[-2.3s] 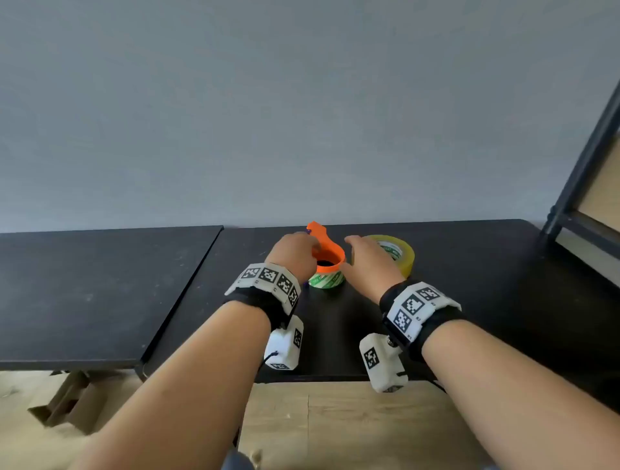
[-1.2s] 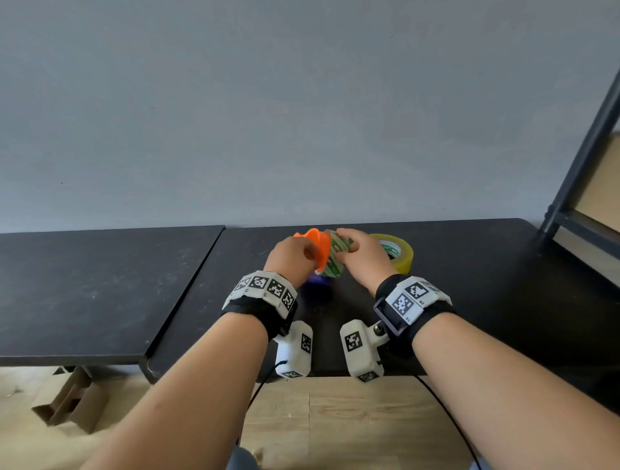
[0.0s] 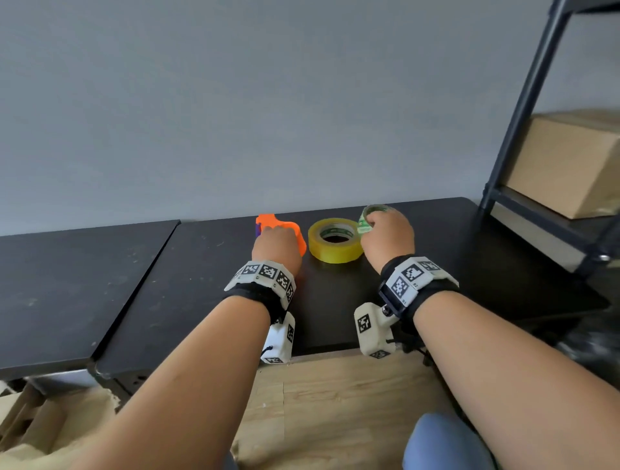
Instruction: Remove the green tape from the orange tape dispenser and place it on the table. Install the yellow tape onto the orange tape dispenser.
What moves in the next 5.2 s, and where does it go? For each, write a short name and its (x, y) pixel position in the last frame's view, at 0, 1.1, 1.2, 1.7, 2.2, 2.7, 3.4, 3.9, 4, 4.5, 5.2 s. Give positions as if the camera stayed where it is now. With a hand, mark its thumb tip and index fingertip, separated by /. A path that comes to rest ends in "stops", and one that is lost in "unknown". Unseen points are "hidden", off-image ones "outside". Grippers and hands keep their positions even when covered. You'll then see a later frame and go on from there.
orange and purple tape dispenser: (281, 226) (250, 247) (238, 247) (219, 255) (232, 254) (236, 252) (240, 244) (236, 242) (230, 244) (228, 275) (228, 275)
green printed tape roll: (369, 217) (397, 250) stops
yellow tape roll: (335, 240) (335, 240) (335, 240) (335, 240) (335, 240) (335, 240) (335, 237) (332, 242) (330, 238) (298, 212) (276, 237)
left hand: (287, 251)/(290, 252) (243, 245)/(239, 229) (235, 250)/(228, 225) (229, 265)/(227, 261) (260, 277)/(237, 247) (243, 274)/(232, 248) (282, 253)/(282, 234) (276, 246)/(277, 222) (276, 238)/(275, 219) (280, 210)/(271, 232) (252, 230)/(252, 224)
right hand: (374, 231)/(369, 226) (301, 246)/(305, 237) (285, 250)/(297, 245) (265, 257)/(271, 263) (275, 255)/(278, 249) (293, 249)/(293, 245) (326, 255)/(328, 249) (337, 254)/(332, 249) (334, 252)/(328, 245) (309, 238)/(295, 225) (302, 226)/(301, 210)

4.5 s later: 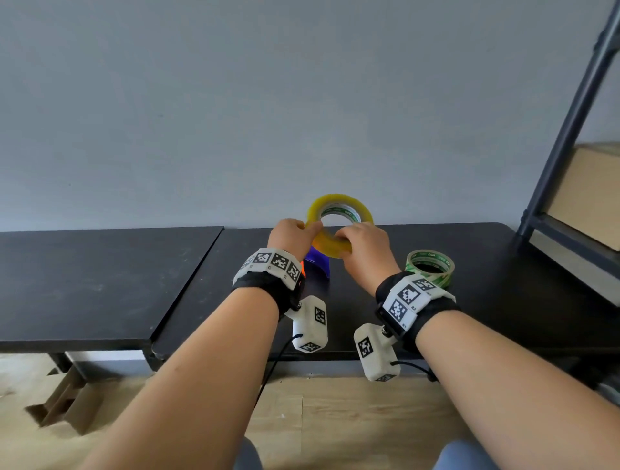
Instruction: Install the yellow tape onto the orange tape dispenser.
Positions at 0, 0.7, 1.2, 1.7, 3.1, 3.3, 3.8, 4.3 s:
orange and purple tape dispenser: (316, 261) (316, 261) (316, 261) (316, 261) (267, 246) (270, 247) (290, 238) (327, 240)
yellow tape roll: (339, 224) (318, 246) (304, 255) (294, 246) (287, 269) (287, 270) (300, 255) (323, 251)
left hand: (323, 221)/(313, 241) (295, 238)/(294, 233) (283, 236)/(287, 237) (275, 232)/(263, 230) (269, 267)/(267, 277) (266, 267)/(263, 277) (281, 242)/(281, 239) (323, 246)/(302, 222)
right hand: (347, 249)/(334, 237) (341, 237)/(341, 223) (315, 237)/(322, 231) (309, 236)/(322, 247) (309, 257)/(319, 243) (309, 257)/(313, 262) (326, 267)/(324, 269) (343, 230)/(339, 247)

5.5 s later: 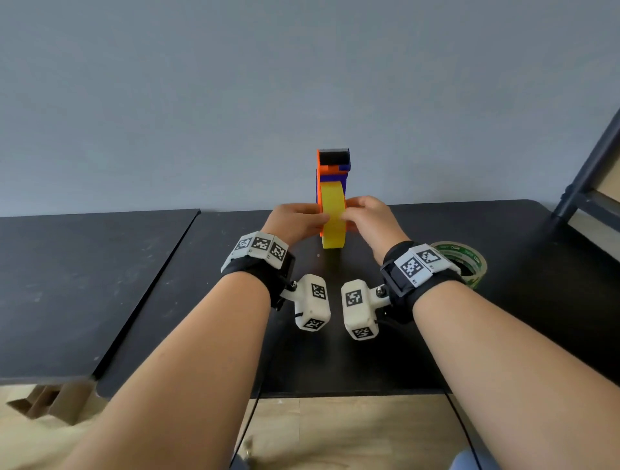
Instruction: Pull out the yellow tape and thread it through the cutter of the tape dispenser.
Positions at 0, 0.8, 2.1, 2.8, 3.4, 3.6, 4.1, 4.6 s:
yellow tape roll: (333, 214) (332, 201) stops
left hand: (330, 218)/(326, 213) (326, 209)/(325, 203) (326, 196)/(326, 196) (328, 202)/(329, 194) (323, 183)/(325, 195) (330, 205)/(328, 195) (327, 198)/(325, 194) (327, 196)/(326, 193)
right hand: (338, 212)/(338, 205) (333, 182)/(331, 197) (337, 199)/(341, 202) (339, 195)/(338, 199) (331, 197)/(332, 202) stops

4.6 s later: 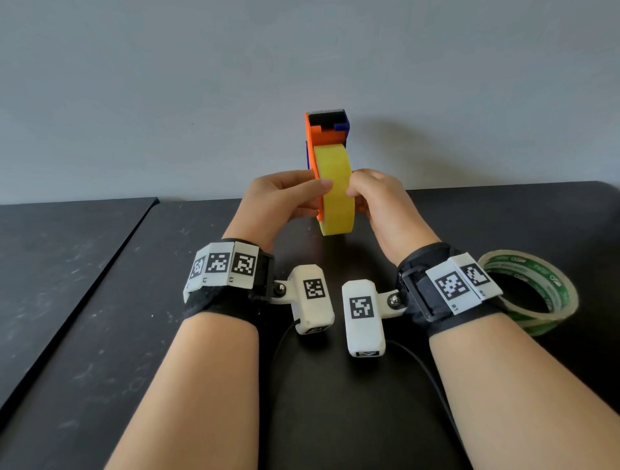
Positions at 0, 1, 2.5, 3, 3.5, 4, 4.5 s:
left hand: (330, 183)/(327, 177) (333, 178)/(326, 176) (331, 193)/(324, 174) (326, 180)/(321, 173) (328, 179)/(323, 174) (322, 165)/(323, 180) (333, 184)/(322, 172)

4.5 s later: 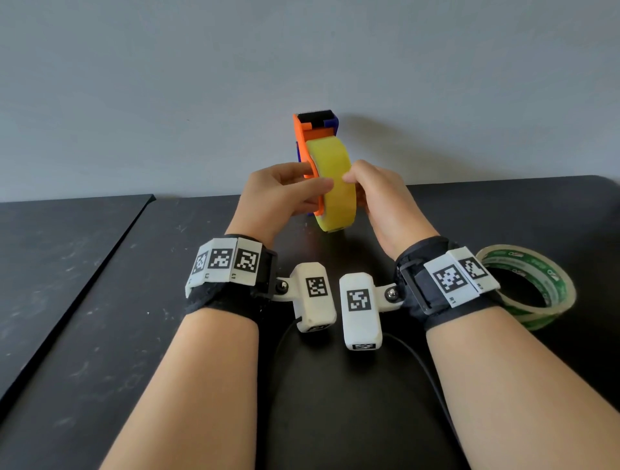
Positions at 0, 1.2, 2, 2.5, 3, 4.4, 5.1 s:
left hand: (329, 179)/(318, 168) (327, 178)/(314, 165) (327, 180)/(321, 171) (322, 167)/(320, 172) (323, 169)/(319, 169) (321, 164)/(321, 171) (327, 190)/(327, 180)
right hand: (339, 173)/(341, 186) (335, 173)/(336, 184) (341, 173)/(342, 185) (333, 181)/(339, 191) (340, 176)/(344, 187) (334, 170)/(331, 175) (335, 174)/(344, 156)

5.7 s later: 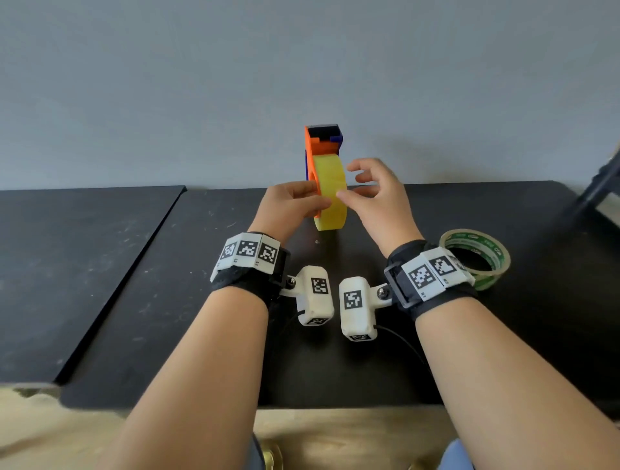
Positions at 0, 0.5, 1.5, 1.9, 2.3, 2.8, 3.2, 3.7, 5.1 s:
orange and purple tape dispenser: (314, 152) (313, 199) (311, 204) (319, 208) (333, 225) (335, 225) (340, 227) (345, 227) (357, 222)
yellow tape roll: (330, 192) (325, 230) (326, 255) (317, 262) (311, 268) (312, 269) (315, 271) (319, 275) (335, 265)
left hand: (331, 201)/(332, 190) (332, 216)/(335, 215) (323, 275)/(326, 246) (308, 277)/(326, 251) (314, 230)/(304, 229) (316, 225)/(305, 231) (322, 225)/(313, 227) (327, 224)/(325, 232) (341, 227)/(328, 205)
right hand: (339, 188)/(344, 167) (340, 201)/(337, 201) (349, 172)/(341, 177) (338, 173)/(332, 178) (357, 171)/(351, 177) (367, 180)/(364, 189) (373, 183)/(373, 190) (381, 182)/(373, 209) (401, 166)/(393, 170)

